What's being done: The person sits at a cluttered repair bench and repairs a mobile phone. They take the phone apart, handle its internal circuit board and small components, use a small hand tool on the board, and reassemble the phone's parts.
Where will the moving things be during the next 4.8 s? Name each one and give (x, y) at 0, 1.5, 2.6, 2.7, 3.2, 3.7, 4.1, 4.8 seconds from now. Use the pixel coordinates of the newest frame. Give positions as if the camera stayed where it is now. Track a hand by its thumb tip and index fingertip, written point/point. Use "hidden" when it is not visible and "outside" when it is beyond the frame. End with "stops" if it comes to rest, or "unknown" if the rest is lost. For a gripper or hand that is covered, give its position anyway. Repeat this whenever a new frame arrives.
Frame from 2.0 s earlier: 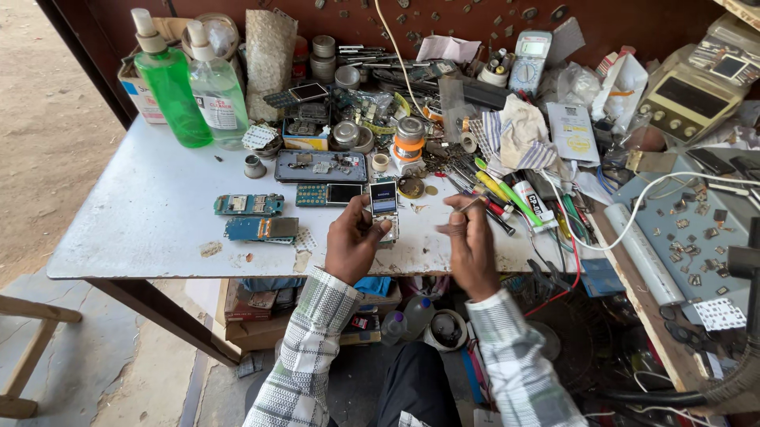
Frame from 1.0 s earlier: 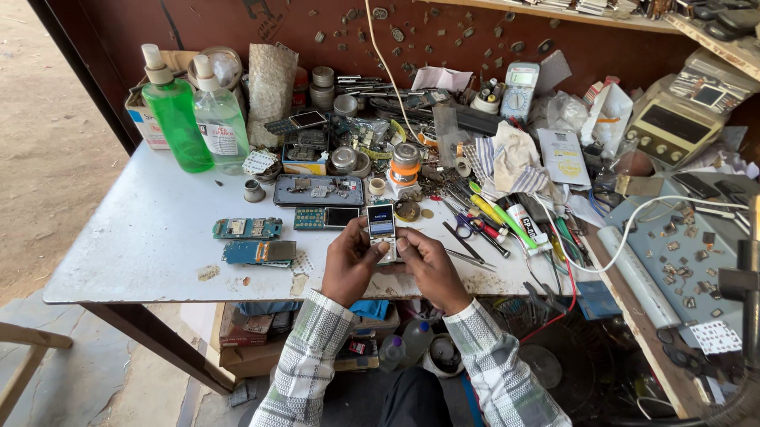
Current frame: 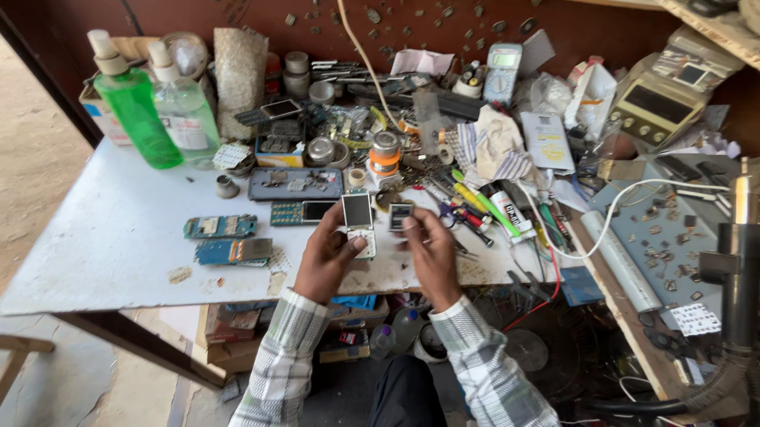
blue phone circuit board with screen: (359, 224) (334, 246) (339, 240) stops
small black and silver phone battery: (401, 217) (393, 242) stops
metal tweezers: (465, 254) (465, 254) (364, 233) (367, 232) (366, 230) (367, 231) stops
left hand: (366, 243)/(353, 202) (299, 213)/(348, 213) (304, 212)/(348, 207) stops
right hand: (402, 224)/(398, 214) (417, 246)/(421, 229) (362, 233)/(377, 216) (362, 234)/(374, 218) (361, 234)/(375, 224) (359, 236)/(372, 226) (362, 237)/(375, 225) (365, 237)/(379, 224)

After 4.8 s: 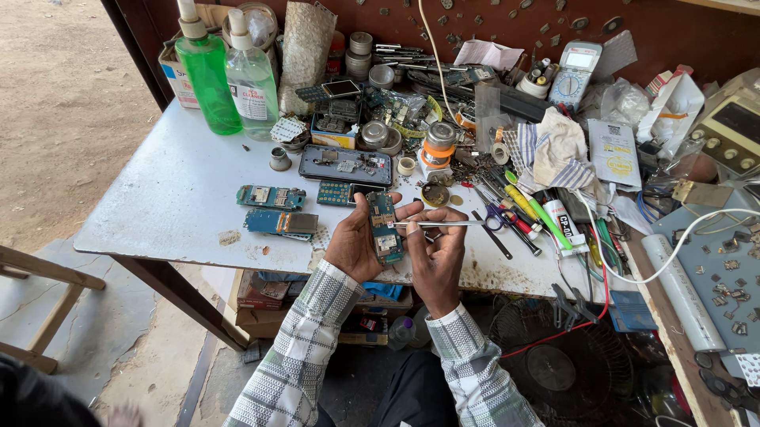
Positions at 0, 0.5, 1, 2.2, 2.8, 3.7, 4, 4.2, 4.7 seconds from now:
blue phone circuit board with screen: (385, 228) (382, 220) (378, 219) (370, 215) (386, 223) (391, 236) (391, 236) (391, 235) (393, 228)
metal tweezers: (431, 224) (431, 223) (426, 228) (471, 215) (493, 219) (432, 210) (429, 209) (428, 211) (462, 210)
left hand: (356, 193)/(398, 195) (350, 195)/(392, 187) (350, 200)/(388, 185) (329, 193)/(369, 174) (366, 205)/(386, 176) (374, 204)/(400, 184) (373, 203)/(399, 184) (374, 203)/(399, 183) (385, 214)/(394, 184)
right hand: (412, 227)/(428, 215) (419, 222)/(418, 211) (390, 223)/(413, 194) (444, 221)/(460, 204) (484, 222)/(483, 209) (411, 212)/(421, 203) (409, 212)/(418, 204) (407, 212)/(415, 205) (434, 211)/(434, 204)

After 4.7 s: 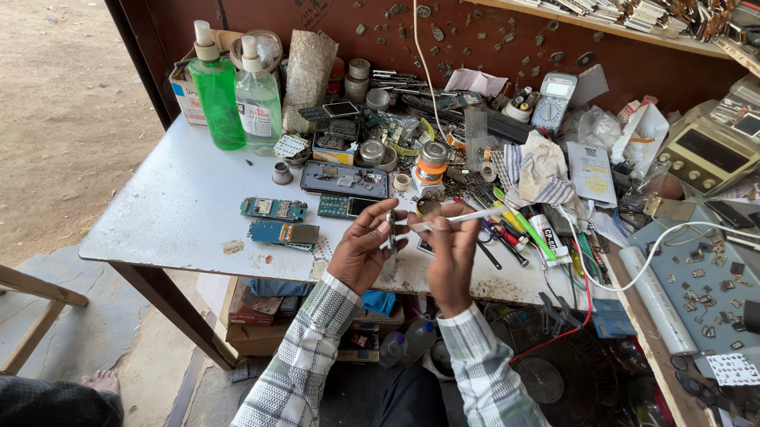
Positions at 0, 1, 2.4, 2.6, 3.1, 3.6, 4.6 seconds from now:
blue phone circuit board with screen: (392, 237) (437, 223) (433, 237) (432, 239) (436, 278) (439, 277) (461, 274)
metal tweezers: (457, 219) (460, 238) (491, 230) (505, 225) (480, 248) (490, 252) (490, 252)
left hand: (385, 224)/(393, 197) (431, 270)/(402, 194) (417, 261)/(390, 204) (417, 261)/(387, 200) (415, 295)/(415, 223) (411, 298)/(415, 227) (471, 303)/(490, 270)
right hand: (432, 220)/(431, 214) (448, 237)/(439, 220) (479, 221)/(475, 218) (498, 235)/(495, 228) (488, 256)/(491, 237) (461, 298)/(476, 249) (479, 297)/(502, 253)

